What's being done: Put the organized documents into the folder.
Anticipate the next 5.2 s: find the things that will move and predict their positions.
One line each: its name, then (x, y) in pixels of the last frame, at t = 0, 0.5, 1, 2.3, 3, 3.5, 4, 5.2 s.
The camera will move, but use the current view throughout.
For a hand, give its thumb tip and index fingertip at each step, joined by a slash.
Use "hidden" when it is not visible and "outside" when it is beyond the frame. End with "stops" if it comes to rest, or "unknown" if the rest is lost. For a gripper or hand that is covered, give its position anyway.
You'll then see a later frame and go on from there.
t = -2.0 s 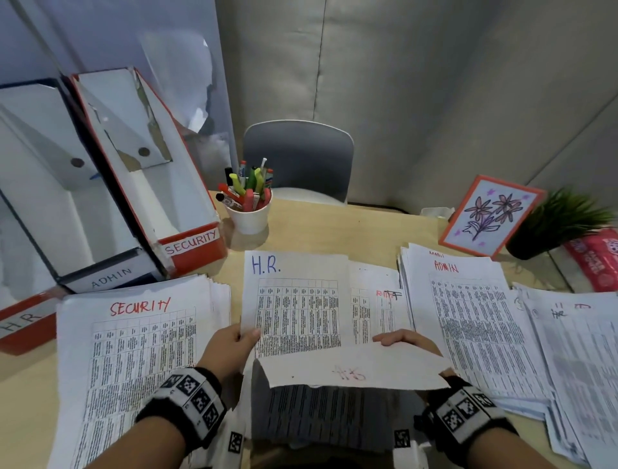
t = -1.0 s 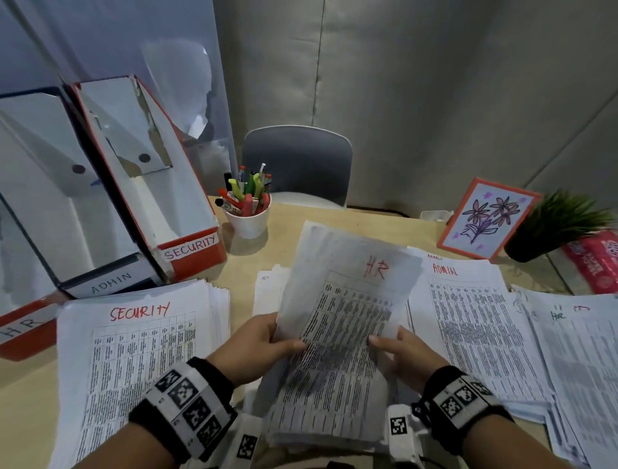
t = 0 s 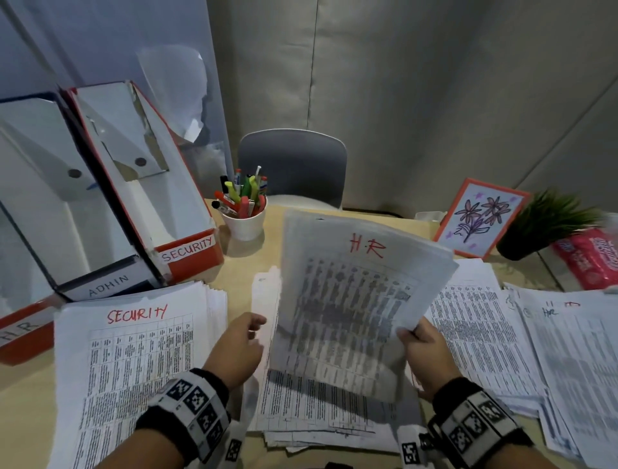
first bundle of HR sheets: (352, 309) (408, 324) (386, 343) (326, 352) (320, 298) (327, 311) hidden (591, 373)
left hand: (257, 343)/(268, 323) (277, 360)/(244, 325) (247, 354)/(247, 340) (285, 368)/(276, 365) (270, 322)/(276, 304) (285, 339)/(284, 329) unknown
right hand: (399, 332)/(388, 319) (421, 362)/(422, 378) (428, 385)/(421, 368) (367, 365)/(364, 350) (372, 322)/(362, 298) (396, 323)/(405, 335) unknown

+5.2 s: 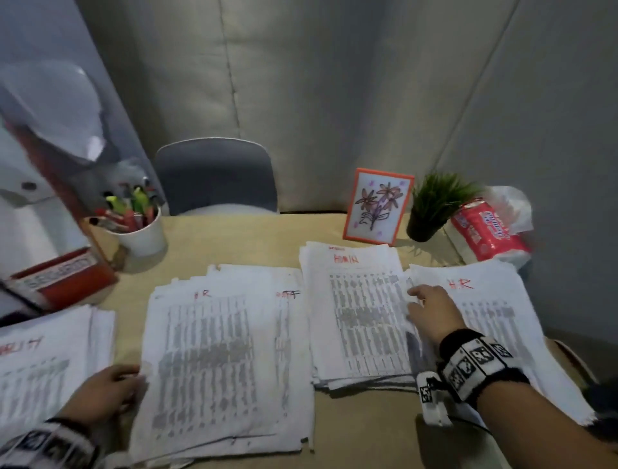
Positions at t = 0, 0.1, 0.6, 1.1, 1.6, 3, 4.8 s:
second bundle of HR sheets: (205, 363) (205, 363) (136, 362) (166, 341) (218, 319) (81, 391) (38, 291)

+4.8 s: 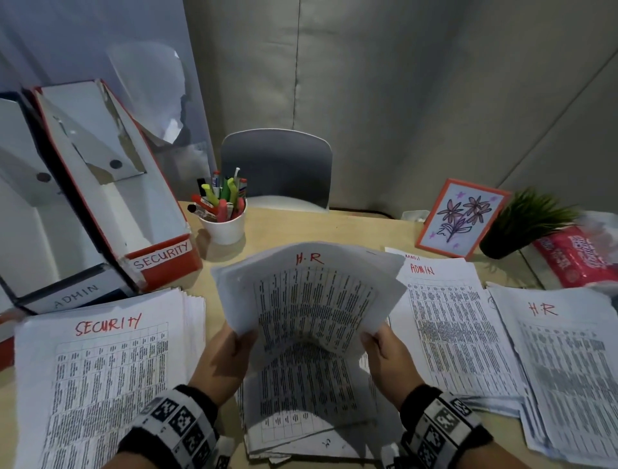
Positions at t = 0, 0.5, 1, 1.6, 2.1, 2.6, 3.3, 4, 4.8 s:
second bundle of HR sheets: (309, 305) hidden hidden hidden (569, 367) stops
third bundle of HR sheets: (307, 401) (307, 401) (307, 401) (307, 401) (307, 401) (299, 361) (360, 332) (412, 337) (322, 380)

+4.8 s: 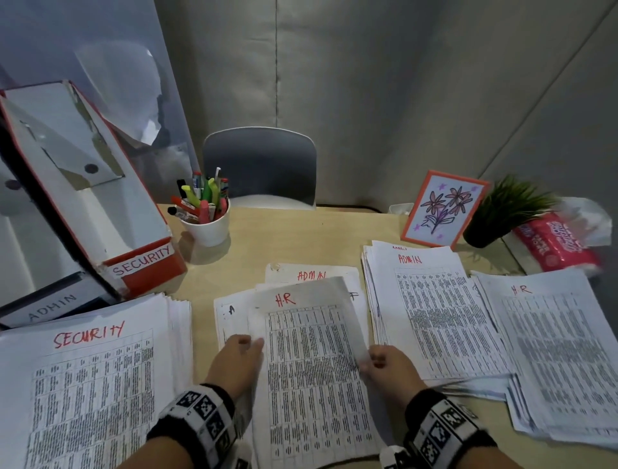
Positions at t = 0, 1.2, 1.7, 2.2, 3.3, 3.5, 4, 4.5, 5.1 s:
third bundle of HR sheets: (311, 377) hidden hidden (551, 350) stops
bundle of SECURITY sheets: (312, 349) (312, 349) (312, 349) (312, 349) (307, 351) (314, 381) (311, 345) (311, 345) (311, 357)

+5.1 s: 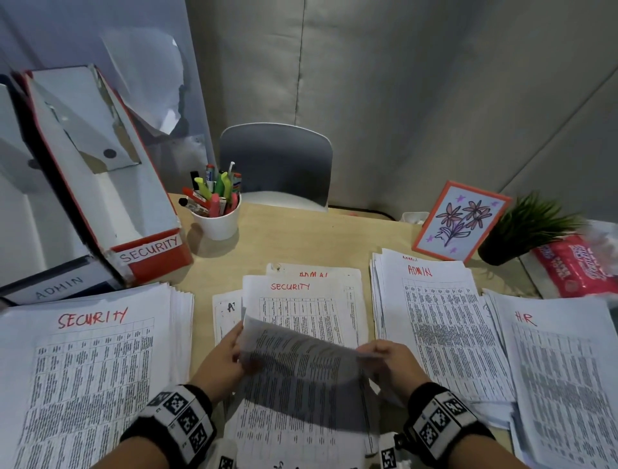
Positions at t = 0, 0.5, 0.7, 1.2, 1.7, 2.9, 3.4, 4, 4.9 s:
bundle of SECURITY sheets: (309, 363) (302, 351) (312, 324) (312, 285) (298, 302) (90, 397) (90, 396) (86, 370) (86, 370)
single SECURITY sheet: hidden hidden hidden (296, 397) (296, 397) (296, 397) (296, 397) (281, 367) (331, 396)
left hand: (275, 355)/(261, 326) (263, 341)/(266, 341) (262, 323)/(266, 318) (253, 288)/(256, 269) (254, 315)/(255, 300) (4, 435)/outside (22, 418)/(16, 398) (224, 358)/(216, 338) (257, 362)/(233, 340)
right hand: (362, 367)/(357, 362) (349, 358)/(352, 337) (349, 356)/(342, 330) (367, 304)/(361, 295) (347, 324)/(339, 304) (171, 383)/(174, 371) (190, 378)/(194, 356) (342, 353)/(351, 350) (362, 369)/(367, 374)

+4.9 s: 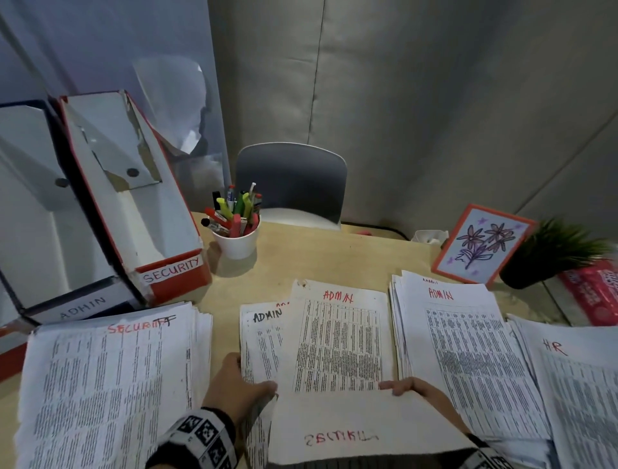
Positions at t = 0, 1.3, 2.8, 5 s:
single SECURITY sheet: (357, 430) (342, 382) (365, 394) hidden
bundle of ADMIN sheets: (338, 348) (338, 348) (287, 384) hidden
left hand: (277, 389)/(252, 365) (264, 364)/(243, 332) (254, 367)/(257, 373) unknown
right hand: (389, 401)/(392, 406) (387, 388)/(381, 379) (419, 396)/(410, 393) unknown

